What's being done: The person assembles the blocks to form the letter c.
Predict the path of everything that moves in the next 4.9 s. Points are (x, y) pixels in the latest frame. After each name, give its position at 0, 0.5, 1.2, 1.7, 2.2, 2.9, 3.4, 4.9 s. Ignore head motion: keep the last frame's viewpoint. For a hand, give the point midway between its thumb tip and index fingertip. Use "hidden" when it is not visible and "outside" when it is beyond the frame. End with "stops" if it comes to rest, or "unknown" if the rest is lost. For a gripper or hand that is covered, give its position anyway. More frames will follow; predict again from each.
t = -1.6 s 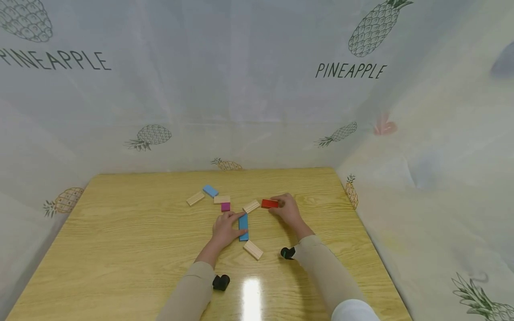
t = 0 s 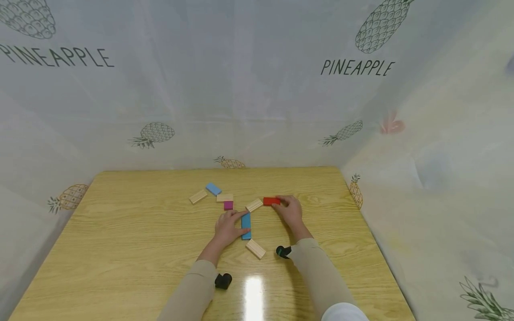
left hand: (249, 223) (249, 223) (249, 223) (250, 222) (249, 222) (241, 217) (224, 215) (197, 220)
right hand: (276, 202) (275, 202) (275, 202) (275, 202) (275, 202) (270, 196) (244, 199) (219, 202)

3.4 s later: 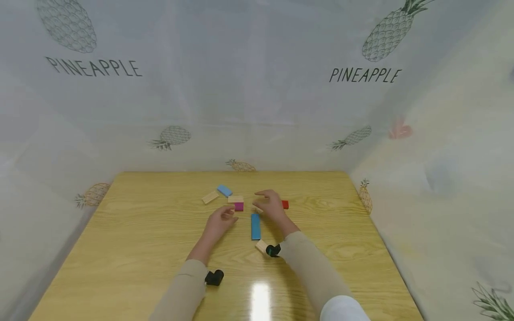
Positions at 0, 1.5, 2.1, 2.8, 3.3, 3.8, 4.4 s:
plain wooden block: (235, 199) (233, 200) (235, 199) (252, 200) (265, 208) (275, 215) (282, 226)
left hand: (235, 215) (210, 219) (212, 219) (228, 220) (238, 221) (249, 224) (257, 231)
right hand: (255, 200) (230, 203) (233, 200) (249, 202) (263, 209) (274, 217) (282, 228)

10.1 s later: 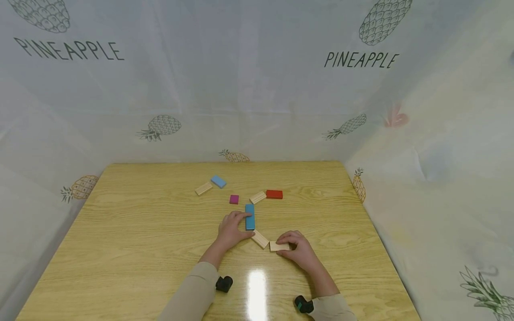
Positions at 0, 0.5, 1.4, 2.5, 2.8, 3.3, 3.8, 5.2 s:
plain wooden block: (204, 188) (204, 188) (204, 188) (204, 188) (204, 188) (201, 193) (202, 195) (232, 193)
left hand: (253, 226) (250, 223) (213, 209) (175, 218) (172, 222) (170, 224) (171, 224) (211, 218)
right hand: (277, 252) (277, 244) (237, 207) (200, 197) (196, 197) (194, 197) (198, 199) (230, 195)

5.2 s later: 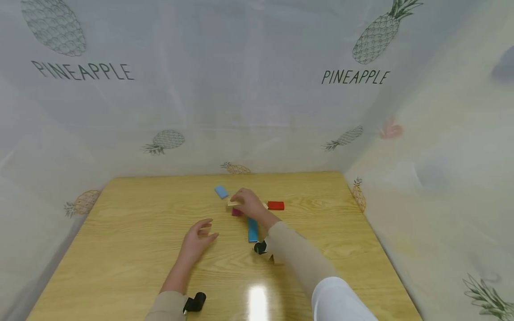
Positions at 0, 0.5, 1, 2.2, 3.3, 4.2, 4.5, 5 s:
plain wooden block: (234, 204) (251, 205) (268, 202) (291, 201) (294, 205) stops
left hand: (214, 229) (233, 227) (252, 229) unknown
right hand: (232, 206) (248, 206) (266, 204) (290, 204) (294, 207) stops

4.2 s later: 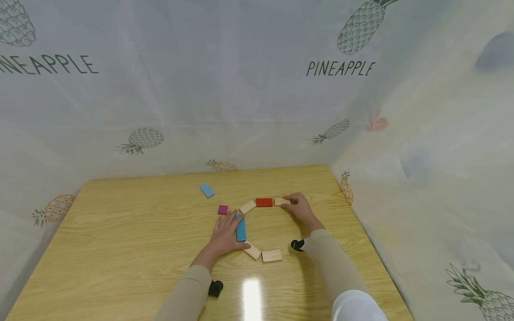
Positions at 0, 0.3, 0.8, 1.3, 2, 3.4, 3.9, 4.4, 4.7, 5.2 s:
right hand: (283, 203) (283, 203) (282, 204) (282, 205) (283, 207) (282, 207) (280, 199) (256, 195) (240, 197) (216, 201)

